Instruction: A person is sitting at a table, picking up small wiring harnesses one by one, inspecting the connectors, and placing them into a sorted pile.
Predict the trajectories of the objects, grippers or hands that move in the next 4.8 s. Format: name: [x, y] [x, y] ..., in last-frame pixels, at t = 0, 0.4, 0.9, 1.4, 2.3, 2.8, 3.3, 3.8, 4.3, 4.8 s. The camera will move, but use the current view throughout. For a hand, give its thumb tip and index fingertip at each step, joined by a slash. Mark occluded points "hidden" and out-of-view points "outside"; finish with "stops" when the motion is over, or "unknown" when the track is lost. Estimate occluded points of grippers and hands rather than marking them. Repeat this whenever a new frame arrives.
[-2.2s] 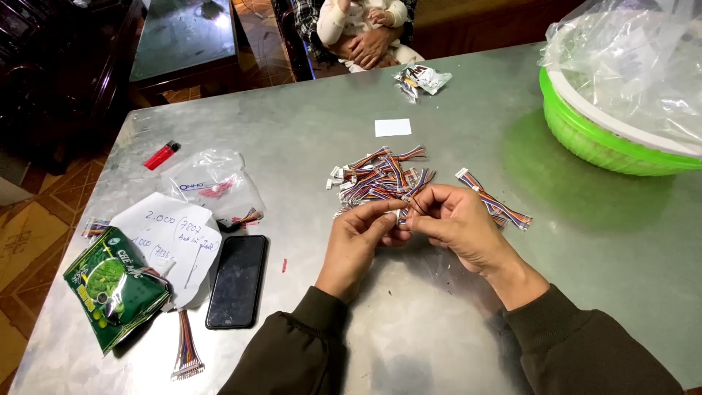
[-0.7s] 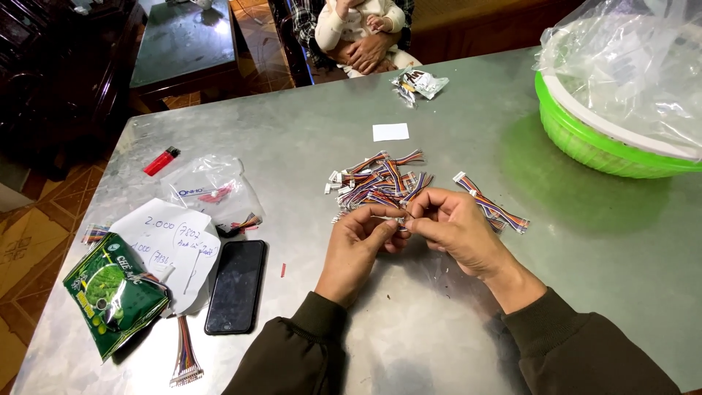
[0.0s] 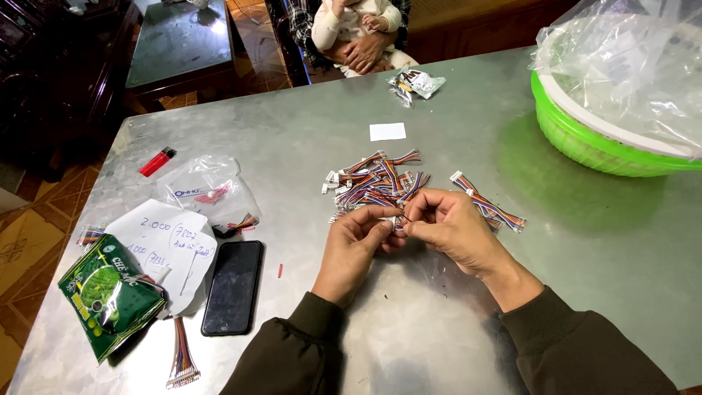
multicolored wiring harness: [404, 213] [401, 214] [400, 214] [401, 214] [402, 218] [451, 192] [493, 207] stops
left hand: [389, 222]/[397, 209] [390, 223]/[400, 211] [390, 225]/[400, 213] [391, 225]/[399, 211] [395, 226]/[403, 213] [357, 215]/[357, 183] [357, 232]/[357, 209] [344, 229]/[357, 222] [361, 234]/[368, 222] [404, 226]/[399, 227]
right hand: [402, 230]/[411, 225] [400, 231]/[409, 227] [400, 229]/[409, 223] [400, 227]/[407, 218] [404, 232]/[409, 228] [443, 197]/[445, 193] [420, 221]/[421, 206] [421, 219]/[415, 211] [428, 197]/[422, 187] [403, 219]/[405, 215]

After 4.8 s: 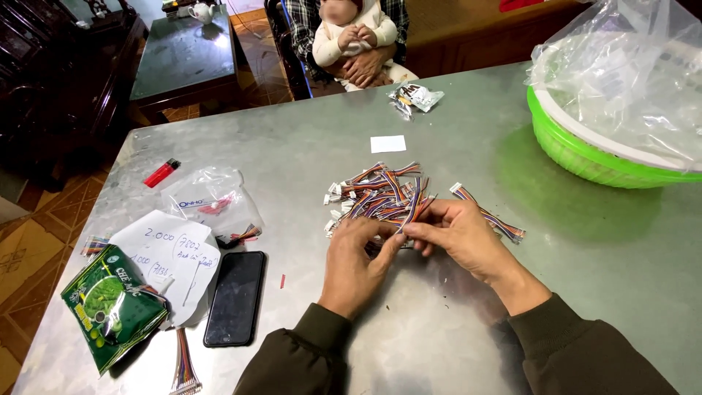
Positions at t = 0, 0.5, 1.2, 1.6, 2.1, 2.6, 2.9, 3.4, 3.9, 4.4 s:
multicolored wiring harness: [417, 210] [425, 208] [419, 210] [415, 215] [412, 220] stops
left hand: [404, 237]/[399, 238] [401, 248]/[402, 227] [405, 255]/[402, 252] [393, 230]/[392, 225] [397, 230]/[398, 222] [398, 228]/[399, 224] [400, 231]/[400, 226] [388, 227]/[393, 208] [391, 230]/[396, 216] [390, 229]/[396, 217]
right hand: [403, 229]/[405, 225] [415, 206]/[415, 204] [412, 222]/[416, 220] [409, 227]/[415, 222] [405, 234]/[413, 227] [405, 234]/[413, 228] [403, 232]/[410, 224] [406, 234]/[409, 227] [401, 242]/[407, 235] [405, 237]/[406, 236]

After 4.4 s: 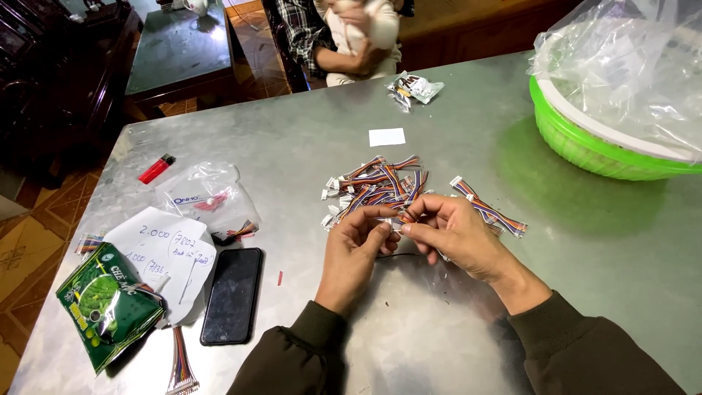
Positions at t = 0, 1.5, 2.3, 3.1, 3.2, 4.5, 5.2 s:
left hand: [389, 224]/[394, 211] [397, 233]/[401, 214] [399, 225]/[400, 218] [399, 234]/[400, 213] [399, 234]/[400, 213] [397, 224]/[399, 219] [397, 232]/[400, 214]
right hand: [403, 233]/[404, 231] [403, 235]/[415, 230] [402, 234]/[412, 226] [404, 235]/[419, 229] [404, 234]/[419, 230] [399, 228]/[410, 224] [398, 233]/[413, 228]

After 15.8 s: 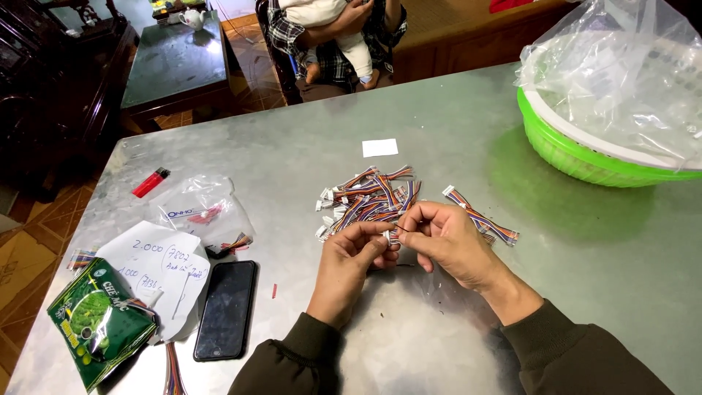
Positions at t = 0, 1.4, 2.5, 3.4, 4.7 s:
multicolored wiring harness: [399, 232] [399, 236] [437, 207] hidden [467, 218]
small white connector housing: [389, 236] [392, 240] [421, 205] hidden [447, 204]
multicolored wiring harness: hidden hidden [384, 226] [388, 229] [404, 236]
left hand: [385, 239]/[390, 226] [389, 241]/[394, 227] [371, 230]/[363, 206] [350, 252]/[359, 242] [372, 247]/[363, 236]
right hand: [397, 238]/[407, 238] [400, 241]/[405, 238] [427, 208]/[431, 204] [403, 250]/[402, 241] [411, 229]/[409, 232]

